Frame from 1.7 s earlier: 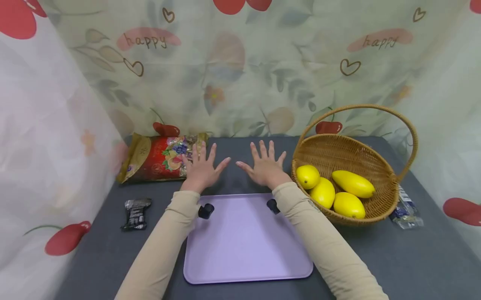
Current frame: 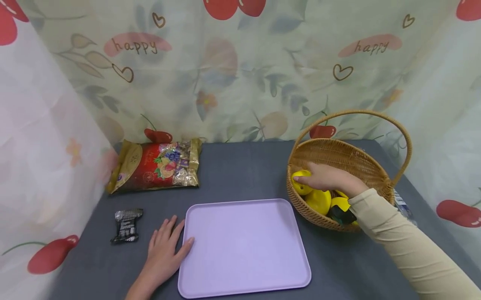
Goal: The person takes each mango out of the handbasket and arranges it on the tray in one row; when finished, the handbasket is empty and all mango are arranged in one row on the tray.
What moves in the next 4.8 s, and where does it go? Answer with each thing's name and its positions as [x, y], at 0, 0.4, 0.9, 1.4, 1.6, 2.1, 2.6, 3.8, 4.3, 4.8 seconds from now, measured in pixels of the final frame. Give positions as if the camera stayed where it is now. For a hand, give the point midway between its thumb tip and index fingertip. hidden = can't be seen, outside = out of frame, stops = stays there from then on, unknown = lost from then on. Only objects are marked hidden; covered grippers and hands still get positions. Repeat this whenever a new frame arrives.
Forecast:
yellow mango: [302, 182] [302, 182] [302, 182] [305, 178] [307, 177] [310, 178] [291, 190] [223, 224] [209, 226] [202, 227]
right hand: [297, 171] [295, 175] [295, 176] [298, 172] [300, 172] [304, 175] [286, 190] [220, 224] [208, 226] [200, 227]

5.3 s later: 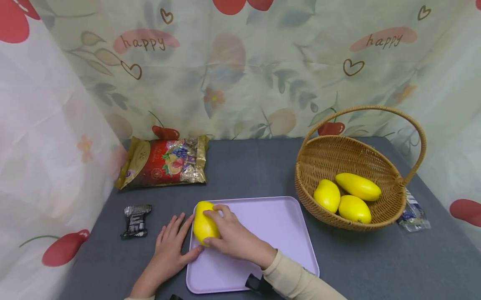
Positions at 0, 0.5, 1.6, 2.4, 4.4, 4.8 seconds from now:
right hand: [206, 224] [206, 223] [243, 221] [338, 171] [348, 182] [349, 181]

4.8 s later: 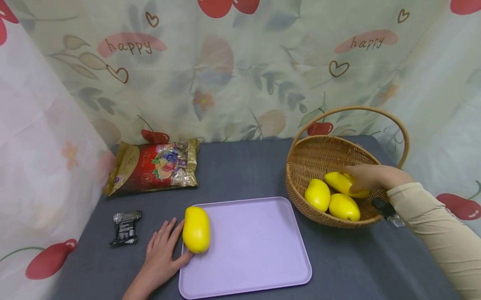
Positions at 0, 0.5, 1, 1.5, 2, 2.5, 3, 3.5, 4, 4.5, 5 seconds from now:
yellow mango: [347, 184] [349, 183] [344, 183] [336, 181] [329, 182] [310, 190] [268, 204] [244, 215] [238, 216] [234, 220] [229, 223]
right hand: [339, 180] [341, 178] [337, 178] [333, 179] [328, 181] [308, 188] [268, 203] [245, 213] [238, 216] [235, 221] [230, 223]

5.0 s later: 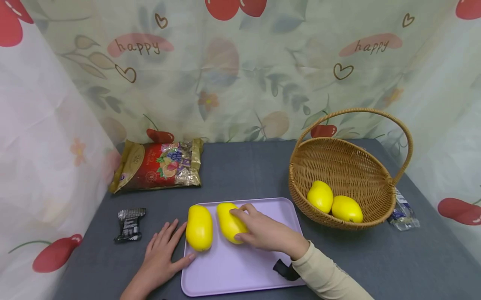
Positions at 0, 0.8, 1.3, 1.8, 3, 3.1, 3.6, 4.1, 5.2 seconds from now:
right hand: [233, 222] [227, 221] [227, 221] [242, 216] [315, 180] [315, 183] [314, 188] [310, 189] [307, 187]

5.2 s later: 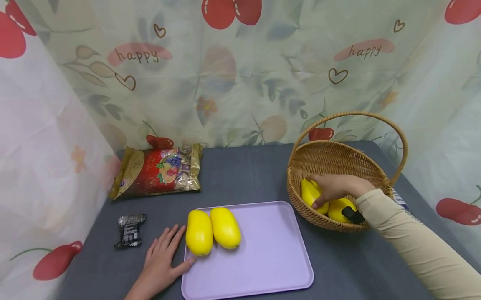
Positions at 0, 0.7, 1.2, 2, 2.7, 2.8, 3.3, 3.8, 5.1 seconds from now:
yellow mango: [313, 196] [314, 188] [317, 183] [304, 186] [271, 209] [268, 212] [257, 225] [257, 225] [252, 223]
right hand: [305, 190] [307, 184] [309, 179] [299, 183] [268, 206] [265, 210] [255, 220] [254, 219] [248, 218]

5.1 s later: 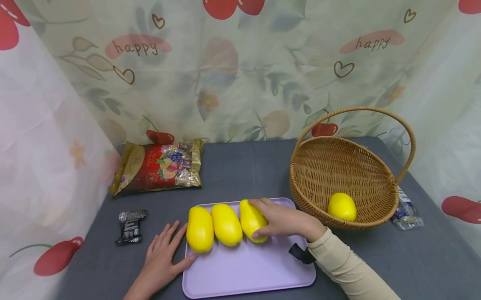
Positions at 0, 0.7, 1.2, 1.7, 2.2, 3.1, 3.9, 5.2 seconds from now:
yellow mango: [342, 207] [342, 207] [342, 207] [342, 207] [343, 207] [342, 207] [343, 205] [323, 191]
right hand: [250, 216] [262, 209] [301, 190] [325, 186] [331, 192] [333, 203] [334, 204] [319, 193]

